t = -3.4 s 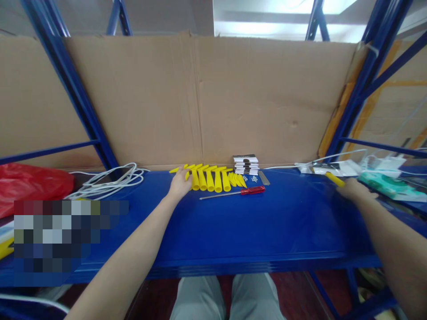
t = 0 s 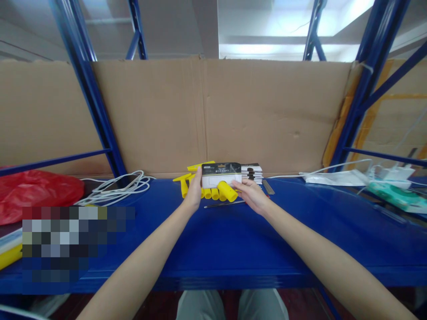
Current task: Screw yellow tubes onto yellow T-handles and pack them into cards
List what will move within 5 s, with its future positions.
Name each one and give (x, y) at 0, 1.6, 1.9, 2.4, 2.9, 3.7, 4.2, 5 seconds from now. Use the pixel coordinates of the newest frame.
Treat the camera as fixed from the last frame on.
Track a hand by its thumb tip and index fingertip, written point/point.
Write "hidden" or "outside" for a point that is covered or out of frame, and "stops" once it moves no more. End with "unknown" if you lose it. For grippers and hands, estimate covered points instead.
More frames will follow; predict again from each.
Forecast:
yellow scraper with tube handle: (225, 188) (205, 194) (205, 195) (203, 194) (202, 199) (202, 207) (198, 204) (188, 204)
black and white packaging card: (222, 174) (251, 164) (245, 169) (246, 169) (250, 168) stops
red-handled screwdriver: (237, 203) (237, 203) (237, 203) (237, 203) (237, 203) (237, 203) (247, 201) (247, 193)
left hand: (201, 164)/(215, 167) (211, 181)/(202, 172) (210, 183)/(203, 173) (208, 182)/(213, 176) unknown
right hand: (232, 182)/(228, 181) (260, 161)/(257, 161) (250, 168)/(250, 169) (251, 165)/(251, 167) (260, 181)/(256, 181) (258, 194)/(258, 198) (252, 204)/(252, 203) (252, 199)/(255, 195)

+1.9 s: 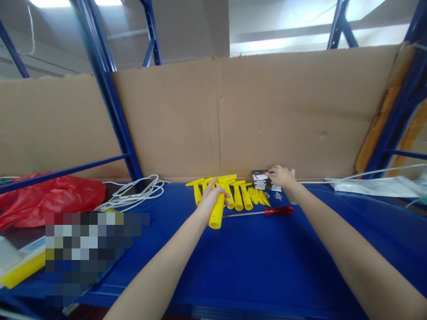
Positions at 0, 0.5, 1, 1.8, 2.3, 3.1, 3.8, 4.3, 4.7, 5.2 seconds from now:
yellow scraper with tube handle: (219, 203) (217, 202) (217, 208) (217, 217) (212, 214) (202, 212) (205, 215) stops
red-handled screwdriver: (265, 212) (265, 212) (265, 212) (265, 212) (270, 217) (272, 209) (273, 207) stops
left hand: (224, 191)/(216, 178) (223, 190)/(228, 182) unknown
right hand: (266, 172)/(267, 173) (268, 170)/(267, 171) (280, 188)/(275, 188) (278, 203)/(278, 207) (271, 215)/(271, 212) (272, 208)/(275, 204) (273, 207)/(276, 203) (274, 208)/(277, 203) (274, 202)/(273, 201) (267, 204)/(271, 203)

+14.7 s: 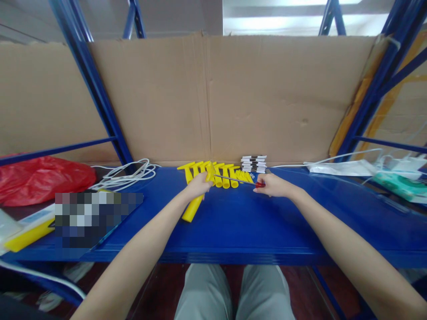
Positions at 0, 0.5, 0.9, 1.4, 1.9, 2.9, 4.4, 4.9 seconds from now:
yellow scraper with tube handle: (198, 197) (198, 197) (198, 197) (198, 197) (197, 198) (198, 196) (237, 182) (254, 182)
left hand: (210, 184)/(212, 183) (210, 184)/(212, 182) (211, 184)/(213, 184) (211, 184)/(212, 184) (211, 184)/(212, 184) (210, 182)/(211, 180) (246, 173)/(248, 171) (261, 174)/(262, 171)
right hand: (254, 189)/(259, 189) (253, 186)/(259, 190) (255, 191)/(261, 188) (253, 189)/(260, 190) (254, 189)/(259, 190) (256, 192)/(260, 190) (260, 189)/(258, 189) (273, 179)/(270, 186)

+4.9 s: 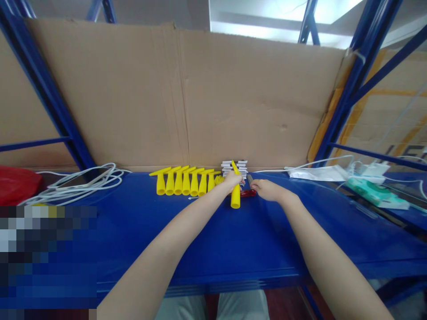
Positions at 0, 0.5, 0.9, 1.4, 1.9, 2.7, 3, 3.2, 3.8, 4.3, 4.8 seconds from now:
yellow scraper with tube handle: (236, 189) (219, 191) (219, 191) (225, 188) (177, 196) (164, 210) (157, 197) (156, 200) (159, 195) (168, 207) (168, 209)
red-handled screwdriver: (243, 194) (243, 194) (243, 194) (243, 194) (243, 194) (243, 194) (243, 194) (233, 194) (233, 194) (232, 187) (232, 187)
left hand: (243, 180)/(244, 177) (232, 178)/(233, 176) (231, 176)/(234, 177) (232, 177)/(236, 177) (199, 175)/(199, 167) (189, 186)/(190, 174) (189, 187)/(200, 175) (189, 185)/(199, 173) (170, 170)/(165, 167) (193, 184)/(185, 180) (193, 186)/(188, 180)
right hand: (254, 186)/(251, 194) (249, 184)/(243, 187) (247, 178)/(240, 176) (249, 179)/(243, 177) (243, 184)/(237, 184) (241, 180)/(234, 178) (242, 184)/(235, 180) (239, 191)/(236, 195) (237, 197)/(236, 196) (235, 192)/(236, 192) (236, 192)/(236, 191)

